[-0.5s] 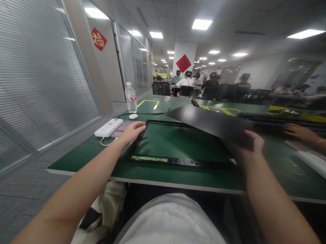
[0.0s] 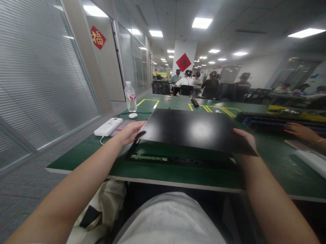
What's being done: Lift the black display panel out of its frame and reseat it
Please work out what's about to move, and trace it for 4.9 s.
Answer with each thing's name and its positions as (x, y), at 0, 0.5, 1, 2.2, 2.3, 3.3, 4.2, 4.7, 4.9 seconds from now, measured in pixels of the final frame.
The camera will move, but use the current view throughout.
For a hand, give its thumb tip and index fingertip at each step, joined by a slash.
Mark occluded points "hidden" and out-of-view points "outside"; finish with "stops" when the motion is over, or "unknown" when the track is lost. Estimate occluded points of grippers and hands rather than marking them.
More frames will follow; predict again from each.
black display panel: (192, 129) (181, 128) (179, 125) (180, 135) stops
left hand: (147, 123)/(149, 123) (142, 121)/(147, 116) (140, 120)/(144, 110) (148, 136)/(147, 125) stops
right hand: (233, 131)/(232, 129) (222, 132)/(217, 132) (222, 134)/(218, 129) (217, 140)/(218, 134) stops

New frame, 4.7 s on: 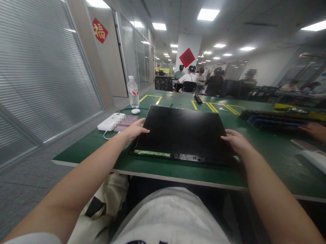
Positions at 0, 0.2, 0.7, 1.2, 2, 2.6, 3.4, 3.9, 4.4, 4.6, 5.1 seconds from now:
right hand: (220, 138)/(223, 132) (220, 138)/(223, 132) (221, 138)/(224, 132) (221, 138)/(224, 132) (222, 138)/(225, 131) (222, 137)/(225, 132) (228, 136)/(228, 131) (227, 135)/(227, 132) (225, 135)/(225, 132) stops

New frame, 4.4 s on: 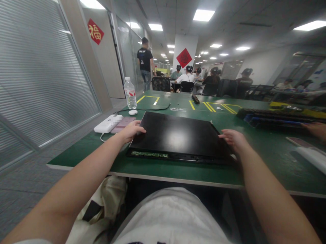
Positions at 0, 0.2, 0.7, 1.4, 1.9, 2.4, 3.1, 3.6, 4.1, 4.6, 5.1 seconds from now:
left hand: (146, 133)/(146, 124) (147, 133)/(146, 124) (149, 134)/(148, 125) (149, 134)/(149, 125) (148, 133)/(147, 125) (149, 127)/(146, 125) (148, 133)/(146, 132) (148, 134)/(148, 128) (147, 149)/(154, 135) (145, 151)/(155, 136) (145, 148)/(156, 137)

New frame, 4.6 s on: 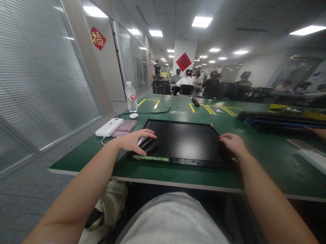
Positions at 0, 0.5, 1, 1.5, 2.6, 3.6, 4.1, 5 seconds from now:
left hand: (146, 155)/(156, 139) (146, 152)/(157, 140) (151, 145)/(153, 136) (142, 137)/(147, 135) (145, 151)/(151, 135) (148, 144)/(150, 133) (141, 138)/(148, 132) (148, 133)/(148, 126)
right hand: (222, 140)/(219, 139) (222, 140)/(219, 139) (222, 139)/(220, 139) (223, 143)/(219, 141) stops

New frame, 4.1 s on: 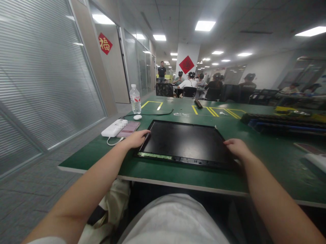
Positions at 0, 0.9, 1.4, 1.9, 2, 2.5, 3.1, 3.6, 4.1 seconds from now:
black display panel: (184, 140) (184, 138) (184, 138) (185, 138) (185, 139) (185, 134) (190, 126) (210, 126) hidden
left hand: (144, 138)/(151, 133) (152, 134)/(151, 127) (154, 135)/(153, 130) (155, 134)/(154, 129) (155, 134)/(154, 129) (154, 130)/(155, 122) (150, 125)/(152, 118) (152, 132)/(152, 130) (145, 139)/(152, 134)
right hand: (226, 148)/(222, 145) (228, 148)/(222, 144) (228, 148)/(223, 145) (228, 148)/(223, 145) (228, 148)/(223, 145) (224, 140)/(224, 139) (233, 129)/(226, 129) (244, 131)/(240, 132) unknown

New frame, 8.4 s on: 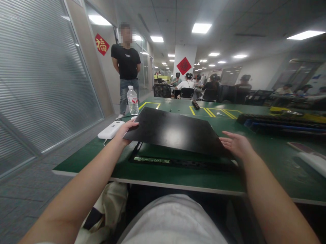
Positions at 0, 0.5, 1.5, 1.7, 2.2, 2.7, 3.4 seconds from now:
black display panel: (176, 130) (175, 132) (178, 135) (178, 136) (179, 137) stops
left hand: (139, 125)/(142, 119) (141, 128)/(140, 123) (147, 132)/(147, 127) (148, 132)/(148, 128) (150, 134)/(149, 130) stops
right hand: (225, 136)/(222, 132) (226, 136)/(222, 133) (225, 136)/(224, 136) (225, 136)/(223, 135) (225, 138)/(224, 138) (224, 140)/(223, 141) (224, 141)/(222, 141)

